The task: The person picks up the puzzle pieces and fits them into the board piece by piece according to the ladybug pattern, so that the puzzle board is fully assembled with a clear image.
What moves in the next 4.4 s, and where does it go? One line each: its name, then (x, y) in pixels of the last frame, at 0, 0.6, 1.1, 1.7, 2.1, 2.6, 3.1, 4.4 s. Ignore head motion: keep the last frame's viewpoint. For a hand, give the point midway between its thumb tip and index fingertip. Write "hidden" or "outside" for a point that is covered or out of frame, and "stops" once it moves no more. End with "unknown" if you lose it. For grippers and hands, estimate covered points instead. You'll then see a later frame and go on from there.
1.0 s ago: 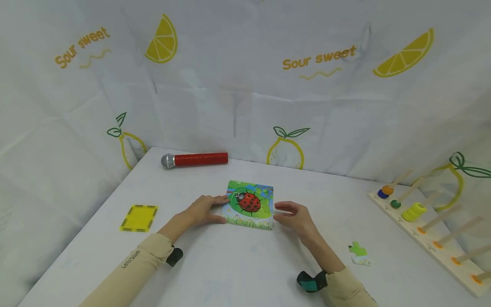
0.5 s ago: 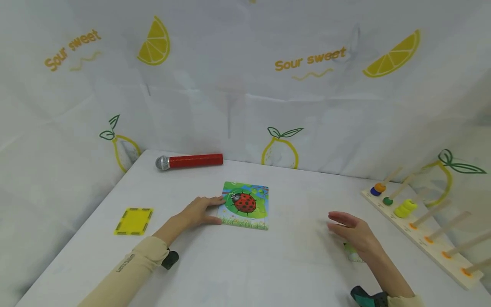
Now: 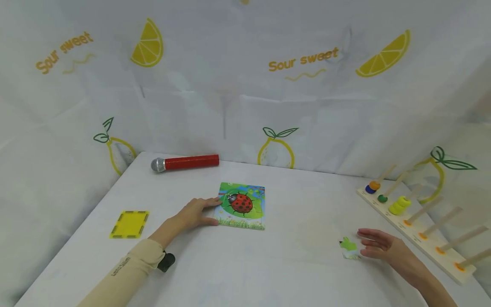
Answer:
green and white jigsaw piece: (349, 248) (349, 248) (348, 247) (347, 237) (335, 234) (331, 232) (313, 222) (255, 217)
right hand: (367, 241) (362, 251) (358, 246) (359, 238) (346, 236) (342, 235) (323, 226) (266, 217)

